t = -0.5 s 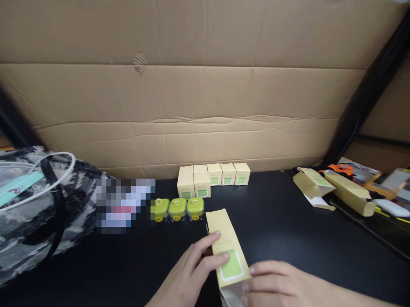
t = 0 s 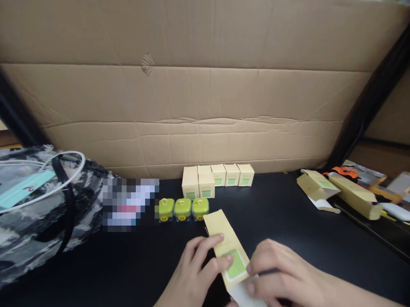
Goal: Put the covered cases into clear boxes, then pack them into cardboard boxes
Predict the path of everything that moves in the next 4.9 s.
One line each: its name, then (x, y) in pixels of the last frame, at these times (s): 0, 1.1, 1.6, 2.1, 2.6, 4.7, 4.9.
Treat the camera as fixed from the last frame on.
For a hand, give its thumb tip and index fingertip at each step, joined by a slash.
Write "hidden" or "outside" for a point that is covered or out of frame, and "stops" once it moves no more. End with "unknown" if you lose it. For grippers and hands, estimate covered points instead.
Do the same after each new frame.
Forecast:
cream cardboard box with green label: (231, 260) (237, 258) (235, 255) (235, 268) (246, 279) (241, 268) (241, 271)
left hand: (230, 301)/(228, 262) (213, 285)/(237, 262) (225, 295)/(238, 261) (224, 288)/(207, 223) outside/(227, 244) outside/(220, 244) outside/(227, 247)
right hand: (266, 300)/(248, 299) outside (253, 289)/(245, 279) (254, 301)/(261, 301) (207, 222)/(201, 201) (249, 267)/(234, 250) (248, 265)/(229, 253)

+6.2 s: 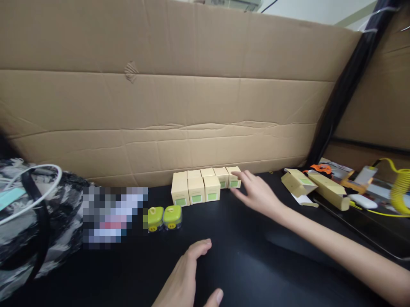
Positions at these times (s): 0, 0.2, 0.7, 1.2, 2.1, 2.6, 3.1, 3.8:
cream cardboard box with green label: (299, 184) (295, 183) (250, 220) (219, 249) (221, 250) (219, 247) (223, 263) (235, 286)
left hand: (206, 288)/(209, 248) (207, 292)/(217, 259) (207, 291)/(217, 255) (213, 298)/(225, 258) (221, 304)/(224, 270) (213, 282)/(224, 277) (210, 283)/(204, 233) outside/(209, 255)
right hand: (233, 187)/(233, 177) (273, 180)/(274, 172) (262, 234)/(252, 220) (251, 299)/(223, 274) (245, 277)/(235, 274) (241, 269)/(232, 262) (245, 284)/(237, 290) (174, 218)/(175, 209)

